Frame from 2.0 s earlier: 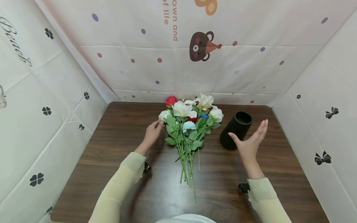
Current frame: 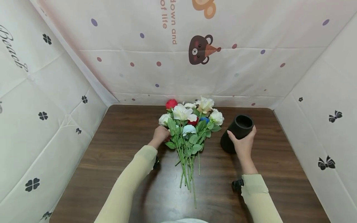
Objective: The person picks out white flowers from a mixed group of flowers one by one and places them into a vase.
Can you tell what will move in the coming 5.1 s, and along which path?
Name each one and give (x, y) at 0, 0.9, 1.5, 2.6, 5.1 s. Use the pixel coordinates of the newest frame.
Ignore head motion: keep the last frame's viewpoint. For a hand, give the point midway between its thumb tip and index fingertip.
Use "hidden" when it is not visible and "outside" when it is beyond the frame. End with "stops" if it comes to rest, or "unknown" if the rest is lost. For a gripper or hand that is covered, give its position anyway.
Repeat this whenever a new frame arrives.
white rose: (165, 120) (165, 112) (166, 102) (179, 74) (225, 105)
left hand: (170, 136) (171, 125) (172, 119) (182, 97) (231, 109)

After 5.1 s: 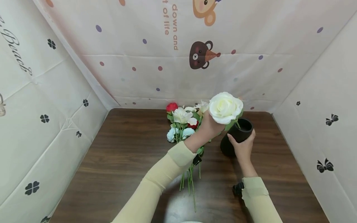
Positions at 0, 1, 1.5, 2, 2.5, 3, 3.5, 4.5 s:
white rose: (225, 108) (237, 107) (233, 106) stops
white rose: (216, 121) (216, 121) (216, 121) (216, 121) (216, 121) (218, 122) (217, 116) (208, 84)
left hand: (231, 112) (240, 124) (229, 116) (210, 126) (203, 134) (205, 136) (201, 131) (200, 112)

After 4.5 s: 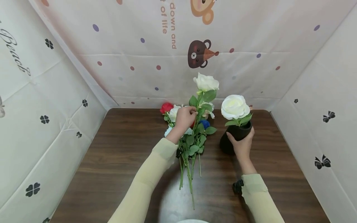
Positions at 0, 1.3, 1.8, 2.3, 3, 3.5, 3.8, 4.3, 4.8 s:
white rose: (206, 83) hidden hidden (243, 121) (244, 107) stops

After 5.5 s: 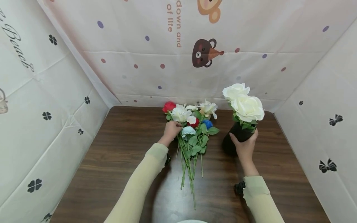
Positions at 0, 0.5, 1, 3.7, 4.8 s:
white iris: (182, 114) (182, 114) (183, 113) (240, 131) (241, 120)
left hand: (183, 127) (183, 129) (181, 128) (246, 124) (239, 120)

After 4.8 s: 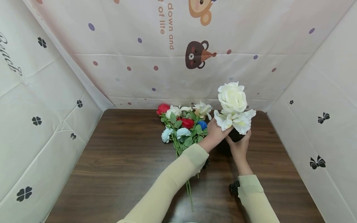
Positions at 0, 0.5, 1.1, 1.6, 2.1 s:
left hand: (233, 121) (232, 118) (216, 122) (198, 122) (196, 124)

